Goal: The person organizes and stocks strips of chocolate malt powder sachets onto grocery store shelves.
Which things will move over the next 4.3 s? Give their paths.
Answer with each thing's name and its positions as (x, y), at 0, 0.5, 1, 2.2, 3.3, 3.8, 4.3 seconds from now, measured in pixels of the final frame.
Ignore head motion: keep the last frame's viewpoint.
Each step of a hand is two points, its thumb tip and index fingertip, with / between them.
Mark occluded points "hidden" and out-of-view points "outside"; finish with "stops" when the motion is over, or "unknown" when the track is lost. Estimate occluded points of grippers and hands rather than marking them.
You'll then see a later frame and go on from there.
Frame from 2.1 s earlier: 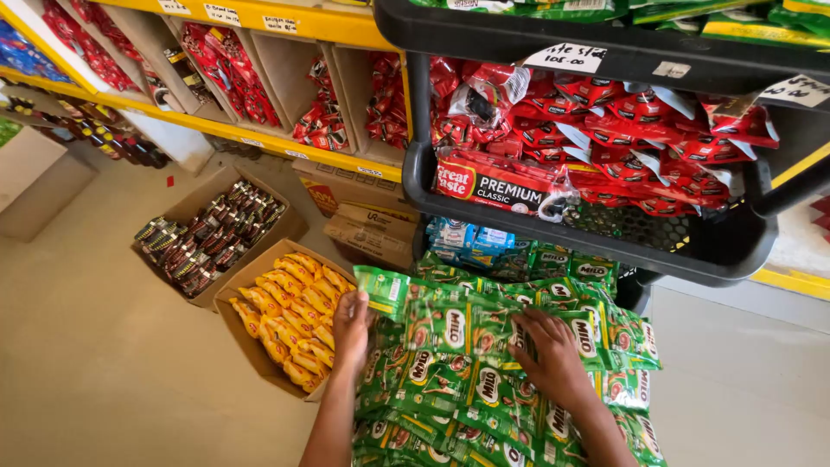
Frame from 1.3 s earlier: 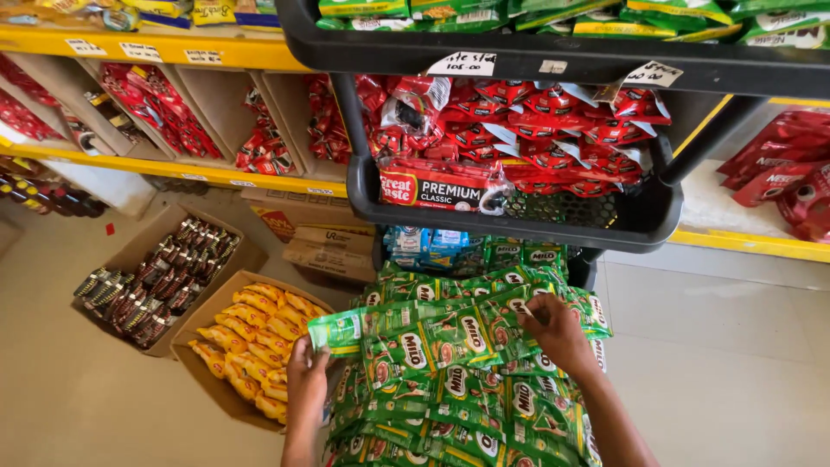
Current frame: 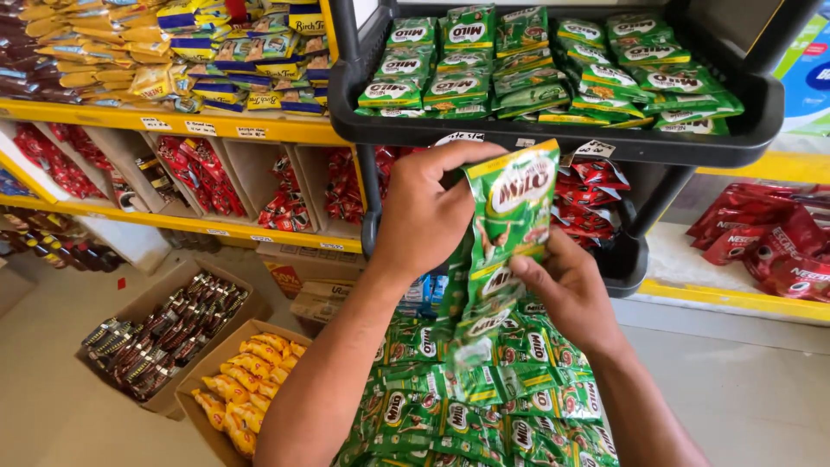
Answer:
green Milo sachet strip: (499, 246) (517, 232) (559, 306) (587, 249) (477, 114) (415, 73) (407, 76)
left hand: (493, 177)/(509, 157) (467, 177)/(514, 126) (533, 259)/(561, 231) (467, 306)/(498, 311) (461, 105)/(444, 60) (395, 80)/(402, 59) (409, 101)/(399, 82)
right hand: (515, 262)/(510, 242) (544, 243)/(559, 230) (664, 222)/(666, 212) (630, 243)/(618, 206) outside/(512, 23) (415, 43)/(431, 65) (419, 65)/(438, 73)

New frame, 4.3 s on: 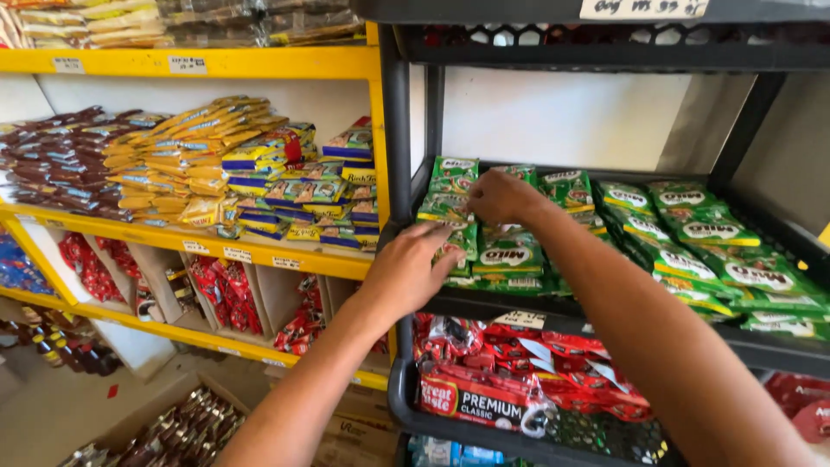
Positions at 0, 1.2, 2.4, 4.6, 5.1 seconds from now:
green Milo sachet strip: hidden outside outside (642, 400) outside
left hand: (461, 253)/(450, 231) outside outside outside/(444, 347) outside/(636, 407)
right hand: (463, 207)/(481, 214) outside outside unknown

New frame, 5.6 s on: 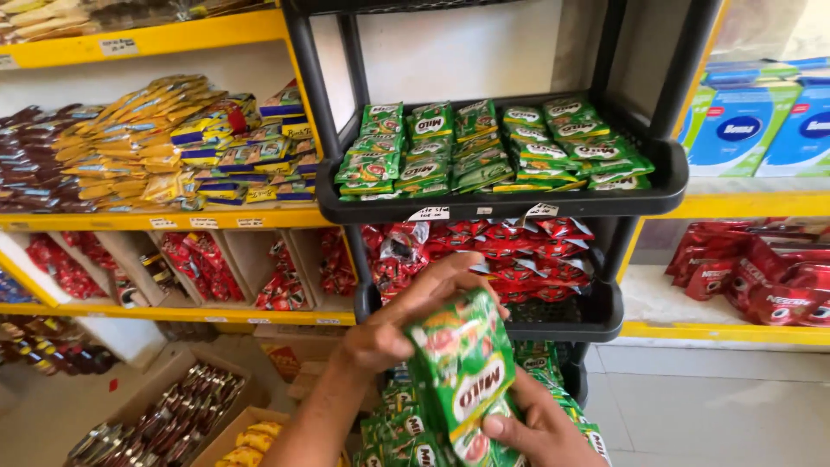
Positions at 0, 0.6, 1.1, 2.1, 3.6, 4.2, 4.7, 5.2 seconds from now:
green Milo sachet strip: (467, 376) (467, 171) (426, 135) (411, 145) stops
green Milo sachet strip: (480, 456) (480, 456) (480, 456) (480, 456) (461, 443) (427, 404) (456, 410) (483, 371)
left hand: (401, 352)/(479, 252) (467, 227)/(438, 174) (405, 194)/(385, 169) (404, 211)/(394, 186) (412, 431)/(432, 380) (410, 424)/(473, 335) (426, 449)/(481, 338) (490, 438)/(469, 393)
right hand: (481, 421)/(466, 358) (468, 110)/(463, 119) (417, 92)/(427, 105) (424, 156)/(436, 151) (474, 452)/(468, 428) (469, 408)/(462, 378) (476, 429)/(462, 397) (496, 360)/(485, 352)

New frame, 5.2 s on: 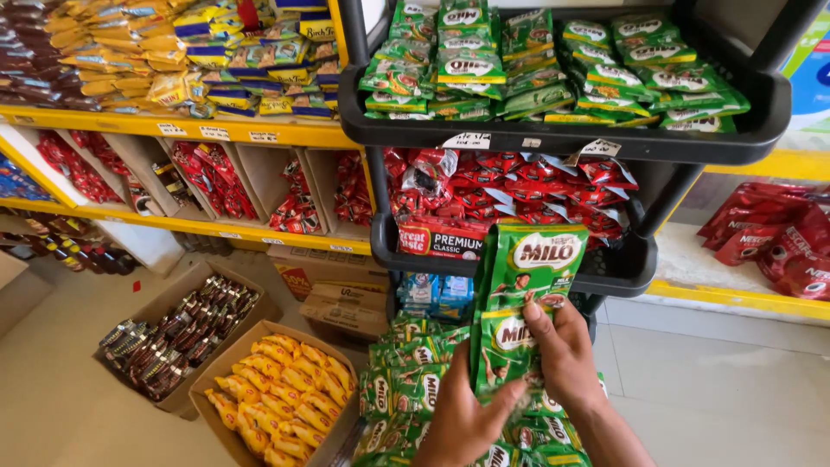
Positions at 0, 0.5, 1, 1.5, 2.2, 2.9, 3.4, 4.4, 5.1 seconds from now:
green Milo sachet strip: (521, 318) (590, 230) (563, 37) (536, 59) (517, 47) (528, 71) stops
green Milo sachet strip: hidden hidden hidden hidden hidden (484, 401) (484, 401) (485, 408) (540, 341)
left hand: (521, 383)/(500, 337) (551, 364)/(545, 318) (538, 110)/(554, 110) (519, 109)/(531, 118) (444, 93)/(457, 110) (449, 331)/(453, 319) (366, 414)/(363, 407) (376, 417)/(375, 416) (501, 402)/(472, 325)
right hand: (533, 308)/(519, 298) (617, 179)/(595, 173) outside (541, 16)/(564, 37) (540, 96)/(522, 67) (579, 273)/(559, 234) (529, 361)/(513, 327) (606, 404)/(609, 404) (582, 303)/(577, 278)

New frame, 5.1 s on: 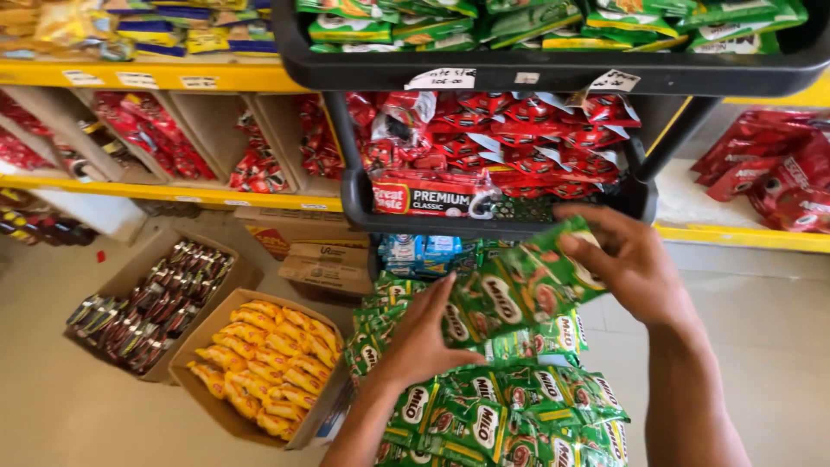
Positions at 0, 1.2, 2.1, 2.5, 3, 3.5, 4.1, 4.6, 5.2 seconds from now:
green Milo sachet strip: (519, 288) (528, 207) (534, 236) (491, 335) (568, 334) (595, 250) (721, 83) outside outside
left hand: (478, 352)/(444, 275) (376, 283)/(363, 145) (381, 287)/(540, 166) (474, 339)/(647, 246) (537, 337)/(696, 194) (571, 289)/(543, 224) (714, 66)/outside outside outside
right hand: (565, 244)/(559, 216) (699, 156)/(695, 124) (635, 228)/(624, 209) (561, 321)/(529, 256) (568, 311)/(543, 250) (599, 255)/(599, 220) outside outside outside

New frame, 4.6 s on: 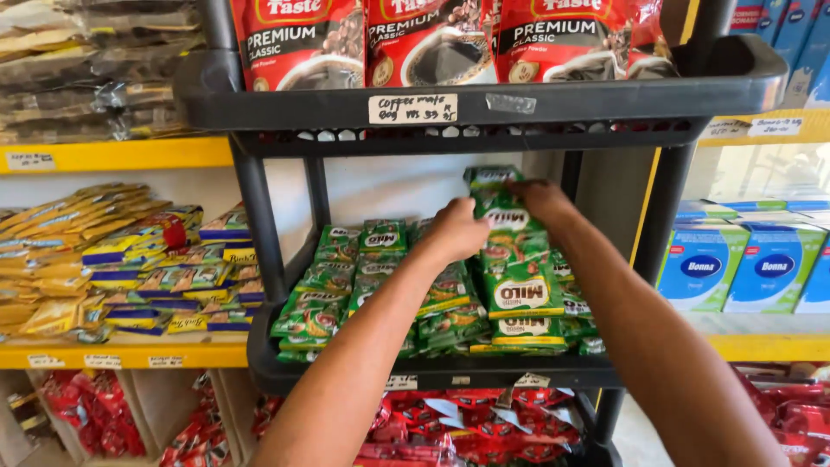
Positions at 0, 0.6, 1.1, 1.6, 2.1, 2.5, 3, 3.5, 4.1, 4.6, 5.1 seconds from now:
green Milo sachet strip: (514, 253) (507, 276) (515, 272) (522, 268) (514, 260) stops
green Milo sachet strip: outside outside outside outside outside outside outside outside outside outside (668, 354)
left hand: (491, 227)/(479, 219) (483, 266)/(473, 264) (529, 323)/(508, 294) (521, 311)/(511, 283) (518, 406)/(512, 400) outside outside outside outside outside (608, 297)/(596, 300)
right hand: (509, 186)/(506, 202) (506, 238)/(520, 241) (546, 329)/(525, 285) (552, 318)/(546, 278) (589, 397)/(579, 363) outside outside outside outside outside (637, 257)/(622, 255)

